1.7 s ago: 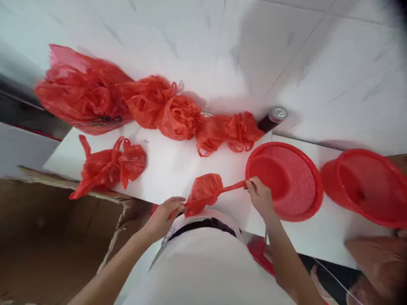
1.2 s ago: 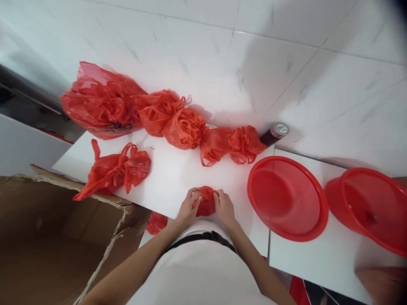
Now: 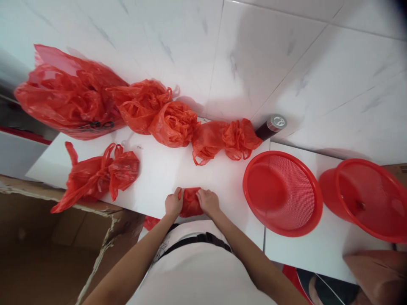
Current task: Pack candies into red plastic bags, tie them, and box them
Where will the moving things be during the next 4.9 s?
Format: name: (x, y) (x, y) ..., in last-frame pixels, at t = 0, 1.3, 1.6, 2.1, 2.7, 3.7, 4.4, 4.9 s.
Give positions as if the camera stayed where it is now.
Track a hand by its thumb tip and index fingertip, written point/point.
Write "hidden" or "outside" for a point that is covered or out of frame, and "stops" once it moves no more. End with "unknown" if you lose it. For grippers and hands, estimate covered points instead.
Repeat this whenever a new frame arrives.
small red plastic candy bag: (191, 202) (193, 199) (199, 199) (200, 204) (134, 179) (141, 179) stops
small red plastic candy bag: (240, 137) (240, 137) (240, 137) (240, 137) (240, 137) (240, 137) (273, 115) (216, 187)
left hand: (185, 193)/(181, 193) (167, 197)/(168, 203) (191, 203)/(192, 196) (195, 208)/(194, 207) (130, 178)/(129, 178) (188, 190)/(190, 189) (203, 190)/(205, 189) (205, 184)/(201, 186)
right hand: (199, 193)/(201, 195) (221, 186)/(218, 191) (222, 190)/(220, 197) (220, 200)/(220, 204) (219, 208)/(219, 211) (316, 188)/(311, 184) (279, 130)/(277, 128) (243, 207)/(240, 204)

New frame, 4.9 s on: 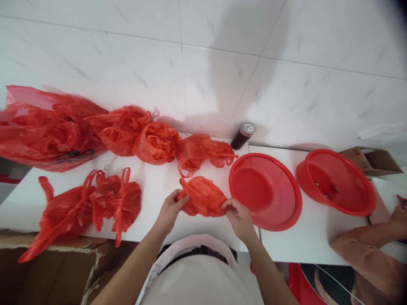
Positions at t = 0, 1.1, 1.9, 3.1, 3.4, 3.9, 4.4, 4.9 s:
small red plastic candy bag: (203, 197) (197, 204) (245, 227) (192, 205) (181, 207) (190, 204) (190, 215) (194, 221)
red plastic mesh basket: (265, 191) (265, 191) (280, 181) (311, 188) stops
red plastic mesh basket: (336, 182) (336, 182) (357, 164) (245, 187) stops
handful of red wrapped candies: (329, 191) (329, 191) (329, 191) (329, 191) (329, 191) (329, 191) (246, 205) (243, 193)
left hand: (189, 195)/(187, 197) (176, 198)/(179, 192) (238, 195)/(247, 182) (179, 206)/(177, 205) (164, 203)/(160, 205) (168, 199)/(168, 193) (174, 215)/(169, 212) (173, 216)/(174, 217)
right hand: (228, 211)/(225, 208) (304, 193)/(306, 188) (340, 189)/(349, 191) (214, 207)/(215, 200) (197, 216)/(193, 207) (237, 186)/(238, 173) (231, 200)/(240, 188) (236, 188)/(237, 190)

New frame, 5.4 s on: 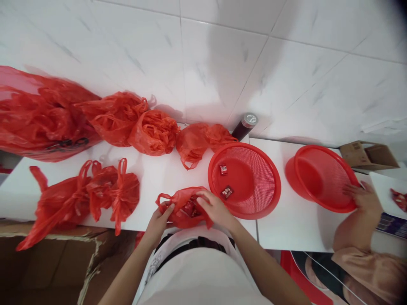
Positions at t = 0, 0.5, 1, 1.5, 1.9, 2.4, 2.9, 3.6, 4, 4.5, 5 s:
small red plastic candy bag: (188, 208) (188, 206) (187, 207) (186, 209) (179, 214) (169, 222) (163, 235) (163, 230) (160, 228) (167, 243) (162, 242)
handful of red wrapped candies: (189, 208) (189, 208) (189, 208) (189, 208) (176, 215) (174, 215) (155, 225) (158, 221) (160, 218) hidden hidden
pair of red wrapped candies: (226, 189) (226, 189) (222, 189) (212, 190) (160, 227) hidden hidden hidden hidden hidden hidden
left hand: (176, 204)/(176, 203) (164, 202)/(162, 203) (163, 205)/(164, 202) (163, 207)/(161, 197) (150, 219)/(151, 208) (122, 236)/(123, 241) (121, 237)/(128, 237) (123, 241)/(131, 235) (120, 239)/(125, 236) (180, 260)/(183, 230) (164, 224)/(174, 232)
right hand: (200, 196)/(197, 195) (229, 186)/(227, 185) (226, 190)/(221, 184) (217, 189)/(217, 184) (204, 221)/(200, 217) (216, 213)/(212, 217) (212, 220)/(218, 226) (199, 226)/(188, 223) (199, 213)/(199, 212) (170, 257)/(166, 250) (178, 257)/(180, 258)

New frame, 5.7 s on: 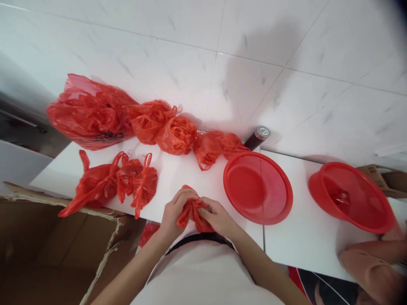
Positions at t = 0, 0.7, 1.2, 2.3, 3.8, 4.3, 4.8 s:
small red plastic candy bag: (196, 212) (200, 208) (194, 205) (200, 225) (192, 212) (197, 203) (201, 207)
left hand: (191, 206)/(197, 201) (198, 203)/(206, 198) (198, 201)/(205, 196) (194, 217)/(203, 215) (170, 225)/(172, 238) (193, 215)/(196, 203) (192, 214)/(192, 214)
right hand: (197, 207)/(193, 208) (215, 195)/(216, 194) (207, 189)/(199, 191) (209, 198)/(212, 211) (219, 190)/(213, 200) (205, 195)/(202, 206) (214, 191)/(211, 199)

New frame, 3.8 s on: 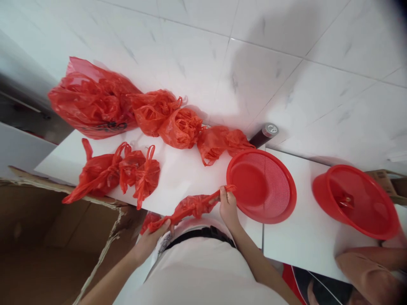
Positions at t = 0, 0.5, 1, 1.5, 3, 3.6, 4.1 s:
small red plastic candy bag: (194, 207) (199, 198) (203, 203) (76, 253) (34, 195) hidden hidden
small red plastic candy bag: (92, 169) (92, 169) (92, 169) (92, 169) (78, 166) (55, 216) (58, 207)
left hand: (172, 219)/(173, 232) (195, 209)/(198, 198) (194, 208)/(194, 209) (63, 239)/(73, 242) (81, 169)/(85, 174) (65, 213)/(66, 217) (57, 204)/(53, 204)
right hand: (223, 187)/(216, 197) (208, 191)/(204, 202) (217, 187)/(214, 195) (168, 203)/(172, 208) (142, 215)/(126, 216) stops

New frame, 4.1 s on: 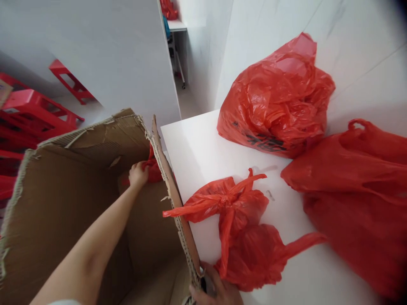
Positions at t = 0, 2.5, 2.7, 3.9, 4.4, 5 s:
small red plastic candy bag: (253, 256) (253, 256) (253, 256) (253, 256) (258, 254) (255, 217)
small red plastic candy bag: (210, 198) (154, 178) stops
small red plastic candy bag: (245, 212) (245, 212) (245, 212) (160, 190) stops
left hand: (148, 166)/(145, 162) (155, 166)/(153, 163) (192, 184)/(189, 172) (163, 184)/(160, 181) (257, 261)/(246, 229) (246, 220)/(254, 215)

